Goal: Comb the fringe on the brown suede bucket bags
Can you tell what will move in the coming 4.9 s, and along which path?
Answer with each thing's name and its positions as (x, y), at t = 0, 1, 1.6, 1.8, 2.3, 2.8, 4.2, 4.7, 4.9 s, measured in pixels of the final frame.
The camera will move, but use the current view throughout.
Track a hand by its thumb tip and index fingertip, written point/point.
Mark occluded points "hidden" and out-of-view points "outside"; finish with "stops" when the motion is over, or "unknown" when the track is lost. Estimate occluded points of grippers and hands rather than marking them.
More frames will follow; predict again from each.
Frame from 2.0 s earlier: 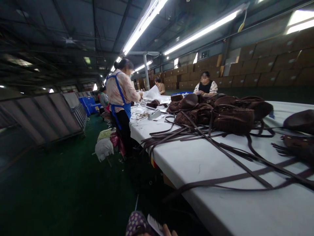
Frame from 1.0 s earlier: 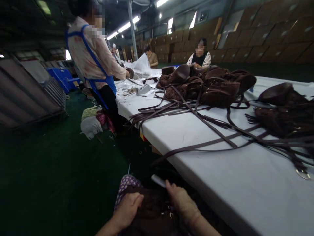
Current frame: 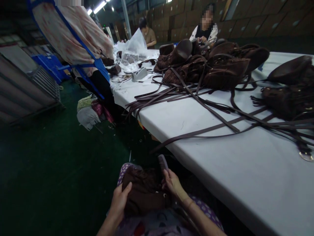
pale plastic comb: (163, 165) (141, 176) (148, 179) (153, 176) (176, 172) hidden hidden (151, 181) (148, 179)
brown suede fringed bucket bag: (143, 191) (127, 200) (132, 201) (134, 200) (130, 195) (131, 196) (132, 187) (128, 196) (129, 199)
left hand: (133, 181)/(133, 179) (115, 187)/(115, 165) (136, 172)/(137, 177) (137, 170)/(137, 176) (131, 168)/(133, 175) (147, 195)/(143, 174) (147, 174)/(143, 168) (146, 187)/(140, 195) (134, 181)/(134, 191)
right hand: (165, 169)/(161, 172) (154, 185)/(145, 172) (162, 191)/(155, 177) (163, 191)/(158, 178) (178, 185)/(174, 179) unknown

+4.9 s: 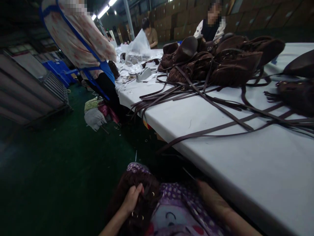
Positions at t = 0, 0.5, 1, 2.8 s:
pale plastic comb: (154, 183) (148, 180) (162, 175) (191, 152)
brown suede fringed bucket bag: (135, 203) (134, 203) (135, 200) (126, 144)
left hand: (140, 184)/(140, 195) (150, 184)/(151, 189) (144, 179)/(146, 179) (115, 146)/(113, 145)

